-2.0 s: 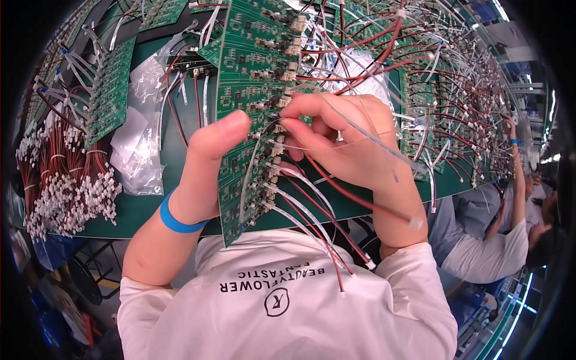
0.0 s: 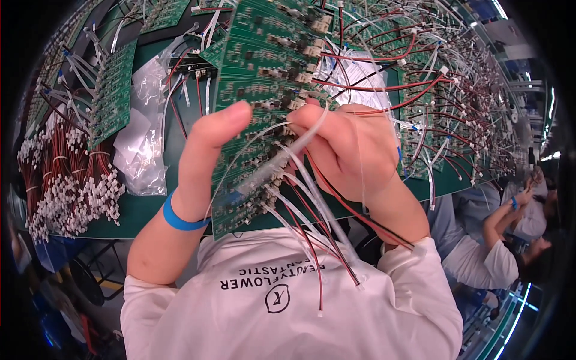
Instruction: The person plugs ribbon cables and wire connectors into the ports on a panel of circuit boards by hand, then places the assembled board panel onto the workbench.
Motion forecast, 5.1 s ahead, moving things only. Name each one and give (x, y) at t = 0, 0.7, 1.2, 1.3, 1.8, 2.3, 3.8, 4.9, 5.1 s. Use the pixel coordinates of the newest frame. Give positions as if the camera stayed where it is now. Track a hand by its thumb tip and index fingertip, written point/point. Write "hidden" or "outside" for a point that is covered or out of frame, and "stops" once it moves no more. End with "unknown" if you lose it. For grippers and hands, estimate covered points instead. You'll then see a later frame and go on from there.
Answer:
green circuit board panel: (263, 108) (267, 103) (267, 117) (238, 101) (207, 97) (218, 103) (217, 94) (248, 113) (252, 115)
white ribbon cable with blue tips: (241, 151) (248, 158) (265, 157) (303, 86) (331, 49) (330, 40) (381, 73) (342, 138) (347, 145)
white ribbon cable with blue tips: (288, 153) hidden hidden hidden (261, 101) (231, 125) (302, 128) (337, 140) (344, 140)
white ribbon cable with blue tips: hidden hidden hidden hidden hidden (251, 79) (299, 99) (352, 114) (360, 115)
left hand: (217, 98)/(294, 98) (217, 97)/(297, 93) (233, 95)/(298, 106) (211, 80)/(287, 85) (162, 78)/(277, 69) (168, 70)/(279, 71) (175, 94)/(270, 74) (182, 99)/(258, 78) (179, 104)/(259, 81)
right hand: (302, 124)/(298, 118) (300, 121)/(297, 112) (315, 118)/(310, 111) (329, 113)/(325, 104) (331, 92)/(329, 89) (336, 103)/(325, 92) (364, 94)/(360, 79) (308, 130)/(307, 115) (301, 132)/(302, 115)

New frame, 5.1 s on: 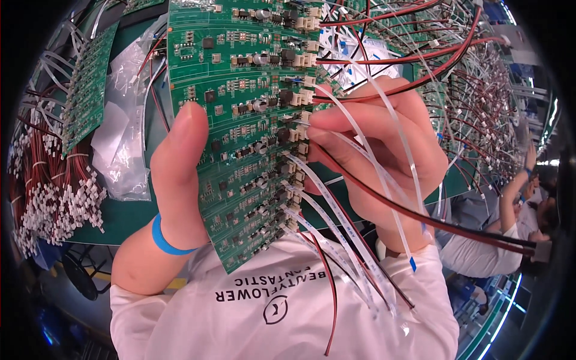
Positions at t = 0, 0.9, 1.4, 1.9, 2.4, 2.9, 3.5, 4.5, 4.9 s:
green circuit board panel: (248, 121) hidden hidden hidden hidden (260, 114) (262, 112) (256, 105) (255, 120)
white ribbon cable with blue tips: (371, 164) (355, 158) (366, 165) (364, 167) (356, 169) (356, 172) (356, 180) (355, 169) (396, 173)
white ribbon cable with blue tips: (400, 135) hidden hidden hidden hidden (375, 124) (369, 123) (382, 136) (386, 153)
right hand: (310, 138)/(316, 120) (313, 132)/(317, 113) (311, 136)/(316, 117) (312, 135)/(315, 119) (306, 132)/(313, 117) (306, 131)/(313, 116) (310, 134)/(314, 123) (380, 130)/(371, 115) (326, 141)/(329, 102)

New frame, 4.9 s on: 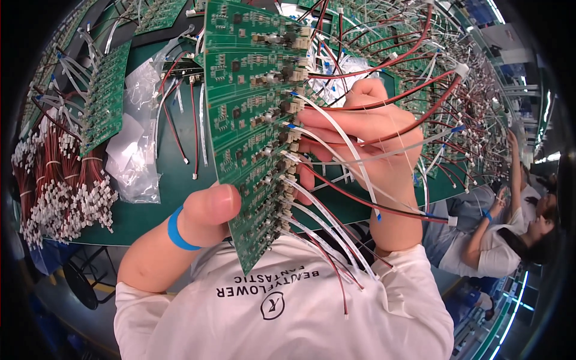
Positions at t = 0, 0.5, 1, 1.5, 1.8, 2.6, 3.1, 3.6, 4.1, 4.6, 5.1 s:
green circuit board panel: (255, 126) (276, 130) (275, 140) (266, 134) (265, 127) (264, 123) (266, 122) (262, 145) (237, 139) (202, 138) (211, 131)
white ribbon cable with blue tips: (360, 160) (338, 178) (333, 192) (322, 197) (333, 205) (319, 196) (324, 200) (326, 207) (297, 171) (243, 69) (235, 66)
white ribbon cable with blue tips: (347, 162) (365, 167) (341, 163) (329, 171) (336, 160) (336, 165) (339, 159) (344, 161) (336, 124) (370, 116) (385, 126)
white ribbon cable with blue tips: (351, 146) (355, 146) (350, 159) (318, 181) (319, 174) (304, 67) (316, 76) (328, 84) (339, 93) (278, 141) (270, 140)
left hand: (220, 192)/(308, 139) (247, 164)/(312, 140) (288, 200)/(299, 130) (272, 139)/(308, 110) (274, 132)/(303, 113) (263, 124)/(304, 135) (260, 122)/(300, 131) (250, 120)/(303, 127) (218, 92)/(284, 92) (149, 88)/(247, 79) (165, 81)/(264, 86)
right hand: (310, 145)/(310, 113) (321, 151)/(317, 134) (308, 142)/(305, 135) (310, 150)/(302, 137) (310, 150)/(297, 131) (304, 138)/(297, 136) (303, 141)/(299, 137) (303, 139)/(301, 136) (319, 128)/(316, 125) (330, 111)/(322, 111) (322, 109)/(335, 98)

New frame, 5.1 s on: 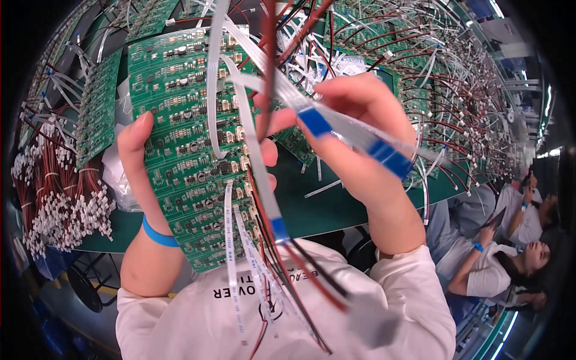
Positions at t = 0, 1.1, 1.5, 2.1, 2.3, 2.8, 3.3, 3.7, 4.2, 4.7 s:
green circuit board panel: (193, 148) (226, 159) (231, 158) (239, 159) (241, 157) (224, 153) (236, 159) (244, 163) (252, 169) (252, 167)
white ribbon cable with blue tips: (213, 76) (328, 161) (317, 173) (300, 177) (304, 178) (306, 120) (336, 152) (322, 169) (345, 162) (343, 173)
white ribbon cable with blue tips: (378, 133) (365, 171) (354, 190) (347, 206) (342, 207) (337, 173) (332, 181) (349, 174) (345, 172) (346, 186)
white ribbon cable with blue tips: (255, 153) (354, 136) (359, 128) (309, 165) (301, 165) (333, 133) (333, 175) (336, 128) (359, 119) (241, 109)
left hand: (139, 103)/(248, 93) (171, 115)/(258, 110) (179, 138)/(265, 129) (198, 168)/(272, 144) (205, 188)/(273, 150) (162, 106)/(268, 98) (179, 113)/(272, 113) (196, 108)/(290, 118) (230, 120)/(299, 142) (236, 118)/(296, 144)
right hand: (309, 118)/(322, 105) (283, 163)/(286, 147) (290, 165)/(281, 155) (288, 171)/(281, 160) (284, 168)/(276, 156) (298, 156)/(289, 143) (287, 142)/(282, 117) (292, 145)/(292, 122) (286, 140)/(286, 134) (289, 140)/(295, 134)

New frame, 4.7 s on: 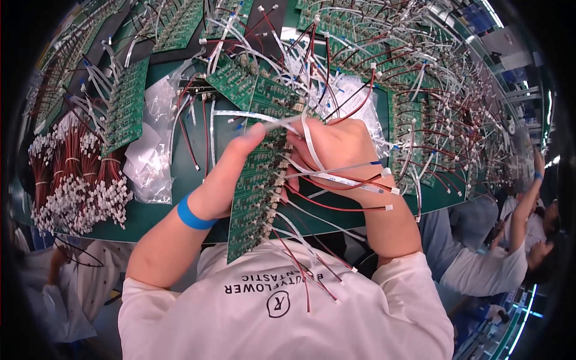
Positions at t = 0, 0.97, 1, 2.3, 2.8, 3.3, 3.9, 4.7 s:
white ribbon cable with blue tips: (337, 169) (338, 166) (338, 166) (339, 162) (338, 168) (338, 167) (337, 172) (331, 159)
white ribbon cable with blue tips: (340, 180) (331, 183) (331, 182) (340, 183) (339, 185) (341, 184) (338, 186) (328, 174)
white ribbon cable with blue tips: (256, 116) (250, 114) (250, 112) (261, 99) (263, 93) (259, 103) (255, 100) (325, 143)
left hand: (254, 120)/(300, 146) (240, 115)/(294, 140) (243, 116)/(294, 141) (249, 123)/(296, 136) (251, 127)/(295, 142) (248, 125)/(293, 147) (252, 131)/(295, 145) (245, 127)/(295, 144)
right hand: (294, 143)/(299, 138) (292, 164)/(299, 142) (293, 164)/(300, 141) (297, 141)/(298, 136) (299, 139)/(299, 134) (295, 139)/(299, 133) (294, 152)/(299, 135) (294, 138)/(296, 130)

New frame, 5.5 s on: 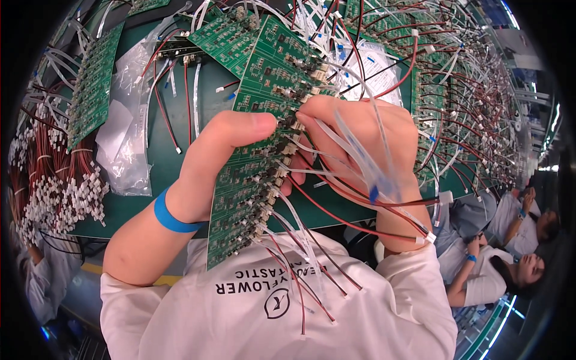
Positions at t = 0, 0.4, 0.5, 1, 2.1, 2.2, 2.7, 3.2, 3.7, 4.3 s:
green circuit board panel: (256, 144) (256, 144) (251, 141) (253, 140) (203, 127) (203, 133) (220, 136) (240, 126) (249, 130) (254, 127)
white ribbon cable with blue tips: (337, 175) (337, 165) (357, 166) (371, 169) (236, 80) (239, 60) (271, 65) (359, 121) (333, 140) (337, 139)
white ribbon cable with blue tips: (347, 166) (355, 172) (361, 174) (362, 182) (316, 53) (321, 52) (348, 49) (359, 154) (345, 165) (349, 171)
white ribbon cable with blue tips: (347, 148) (365, 160) (375, 161) (375, 160) (399, 105) (405, 136) (424, 138) (392, 157) (377, 161) (379, 173)
left hand: (253, 108)/(308, 138) (243, 104)/(304, 131) (237, 104)/(303, 134) (231, 104)/(305, 130) (148, 71)/(274, 70) (155, 66)/(282, 69) (174, 61)/(294, 79) (178, 87)/(282, 77) (149, 121)/(275, 101) (158, 121)/(284, 112)
right hand: (311, 139)/(313, 116) (297, 155)/(314, 120) (298, 164)/(311, 118) (310, 152)/(309, 108) (332, 101)/(343, 83) (331, 112)/(338, 91) (349, 117)/(350, 109) (309, 127)/(317, 110) (313, 120)/(315, 110) (314, 126)/(317, 114)

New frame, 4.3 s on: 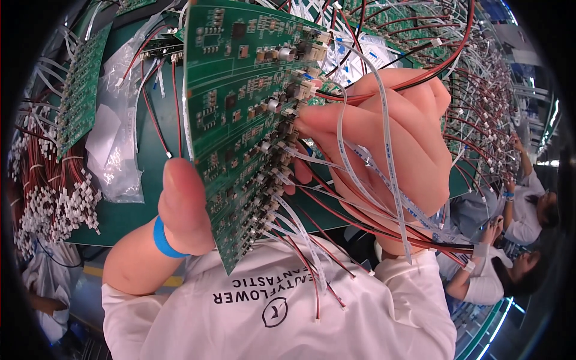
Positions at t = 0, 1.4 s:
white ribbon cable with blue tips: (342, 144) (321, 139)
left hand: (138, 129)/(282, 112) (158, 122)/(294, 129)

